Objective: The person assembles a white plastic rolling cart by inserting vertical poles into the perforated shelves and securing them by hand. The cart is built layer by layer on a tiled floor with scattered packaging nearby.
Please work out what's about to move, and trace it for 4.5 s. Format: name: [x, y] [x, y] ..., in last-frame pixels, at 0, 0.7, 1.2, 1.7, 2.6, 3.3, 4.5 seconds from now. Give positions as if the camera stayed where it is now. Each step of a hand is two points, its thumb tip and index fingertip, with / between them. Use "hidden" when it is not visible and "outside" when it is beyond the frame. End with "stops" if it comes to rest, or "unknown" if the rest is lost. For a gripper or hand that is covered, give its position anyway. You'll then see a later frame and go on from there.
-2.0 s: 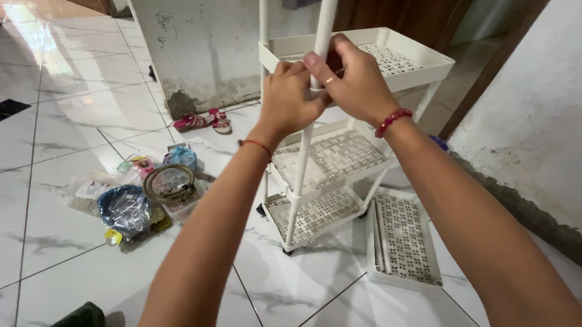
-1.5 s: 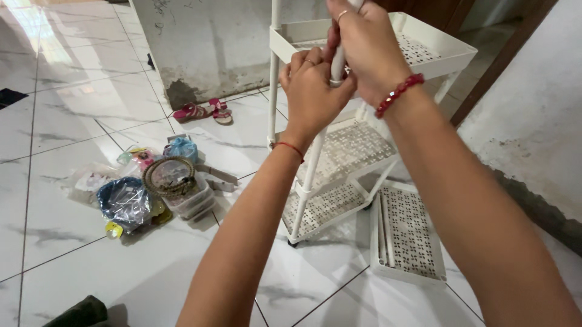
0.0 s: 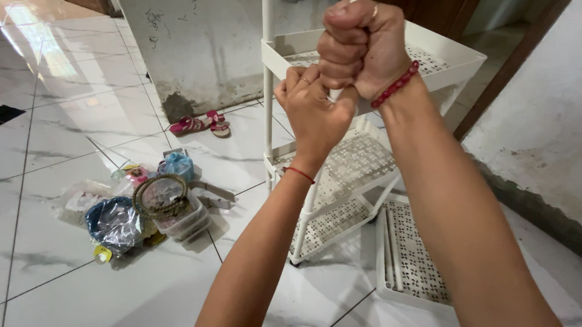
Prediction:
white plastic rolling cart: [347, 165] [358, 173] [354, 185] [351, 180] [348, 175] [353, 177] [352, 179]
white plastic pole: [353, 27] [354, 29] [350, 55] [349, 40] [363, 36] [366, 14] [364, 2]
left hand: [348, 90]/[343, 91] [353, 93]/[338, 96] [362, 90]/[339, 54] [362, 91]/[349, 84] [355, 88]/[351, 86] [354, 87]/[348, 82] [358, 91]/[341, 97]
right hand: [337, 9]/[374, 38] [327, 28]/[323, 48] [345, 11]/[342, 36] [353, 7]/[347, 34] [351, 17]/[383, 42] [340, 13]/[350, 44] [340, 15]/[347, 43]

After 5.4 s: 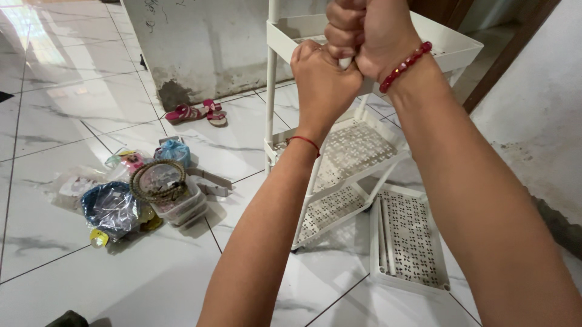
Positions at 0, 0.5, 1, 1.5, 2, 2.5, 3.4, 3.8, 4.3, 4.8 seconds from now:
white plastic pole: [356, 23] [355, 25] [360, 18] outside outside outside [518, 52] [516, 112] [471, 157] [438, 188]
left hand: [356, 56]/[351, 64] [363, 55]/[348, 58] [370, 53]/[351, 62] [357, 55]/[351, 56] [361, 54]/[346, 61] [346, 50]/[347, 58] [446, 124]/[446, 106] [466, 176]/[464, 161] [448, 211]/[446, 201] [428, 224]/[425, 216]
right hand: outside/[376, 13] outside/[355, 17] outside/[364, 9] outside outside unknown

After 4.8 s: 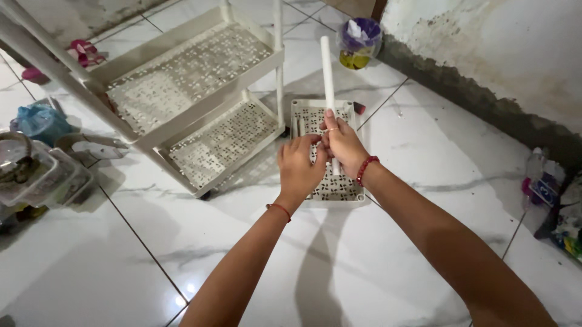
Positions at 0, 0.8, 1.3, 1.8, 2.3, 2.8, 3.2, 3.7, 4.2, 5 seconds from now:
white plastic pole: [329, 102] [321, 154] [313, 159] [308, 157] [307, 165] stops
left hand: [320, 148]/[318, 140] [315, 178]/[314, 172] [311, 184]/[308, 176] [308, 188]/[307, 179] [302, 179]/[301, 168] [287, 168]/[287, 154] [249, 154]/[250, 135] [160, 140]/[164, 114] [1, 76]/outside outside
right hand: [329, 112]/[321, 130] [317, 165]/[315, 168] [311, 178]/[309, 172] [312, 176]/[314, 169] [306, 170]/[310, 161] [293, 157]/[297, 144] [262, 140]/[265, 122] [187, 119]/[195, 90] [9, 40]/outside outside

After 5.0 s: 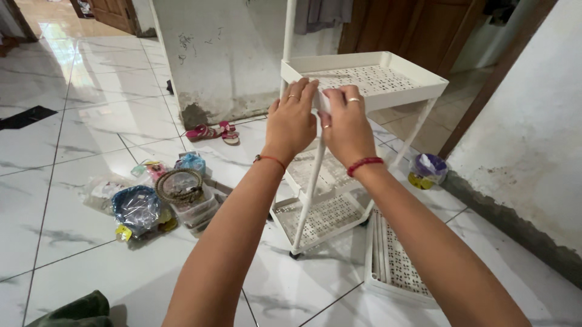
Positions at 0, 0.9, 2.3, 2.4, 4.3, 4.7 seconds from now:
white plastic rolling cart: [332, 168] [330, 163] [337, 172] [339, 174] [342, 186] [344, 185]
white plastic pole: [289, 27] [289, 27] [289, 27] [289, 27] hidden [348, 99]
left hand: [309, 115]/[314, 82] [315, 101]/[305, 72] [331, 97]/[322, 89] [336, 100]/[327, 93] [356, 106]/[346, 99] [354, 106]/[350, 101]
right hand: [323, 114]/[326, 94] [371, 127]/[376, 109] [358, 120]/[361, 108] [364, 118]/[367, 108] unknown

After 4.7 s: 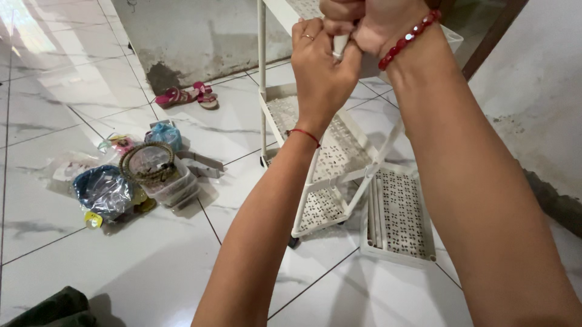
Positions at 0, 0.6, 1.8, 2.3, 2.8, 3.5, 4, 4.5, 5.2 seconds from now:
white plastic rolling cart: [335, 145] [335, 144] [328, 144] [329, 144] [330, 140] [332, 140] [331, 140] [329, 140] [325, 139]
white plastic pole: [346, 25] [351, 14] [326, 23] [329, 20] [323, 15] [327, 17] [330, 19] [332, 12] [341, 6]
left hand: [351, 42]/[346, 35] [352, 41]/[350, 23] [338, 32]/[325, 30] [334, 36]/[329, 37] [331, 34]/[326, 28] [338, 29]/[325, 29] [335, 27]/[331, 23] [332, 28]/[329, 7] [335, 30]/[332, 22]
right hand: outside outside [317, 3]/[338, 6] outside outside unknown

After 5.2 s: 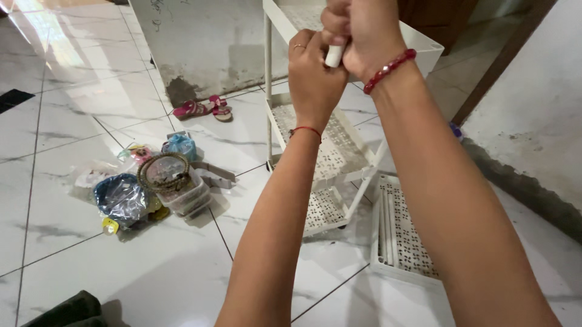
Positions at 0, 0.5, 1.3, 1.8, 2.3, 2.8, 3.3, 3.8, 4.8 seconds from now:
white plastic rolling cart: [331, 150] [317, 146] stops
white plastic pole: [342, 29] [376, 13] [437, 93] [448, 130] [432, 156] [414, 184] [399, 205] [395, 212] [387, 219]
left hand: [337, 49]/[335, 43] [329, 55]/[329, 44] [392, 145]/[402, 119] [414, 173]/[421, 152] [416, 198]/[418, 185] [408, 220]/[410, 209] [408, 232]/[408, 222] [401, 236]/[401, 225] [387, 241]/[387, 230]
right hand: outside/[360, 8] outside/[359, 38] [412, 104]/[411, 130] [426, 141]/[424, 159] [418, 170]/[413, 182] [408, 192]/[402, 207] [397, 206]/[397, 214] [392, 218]/[391, 225] [383, 232]/[387, 231]

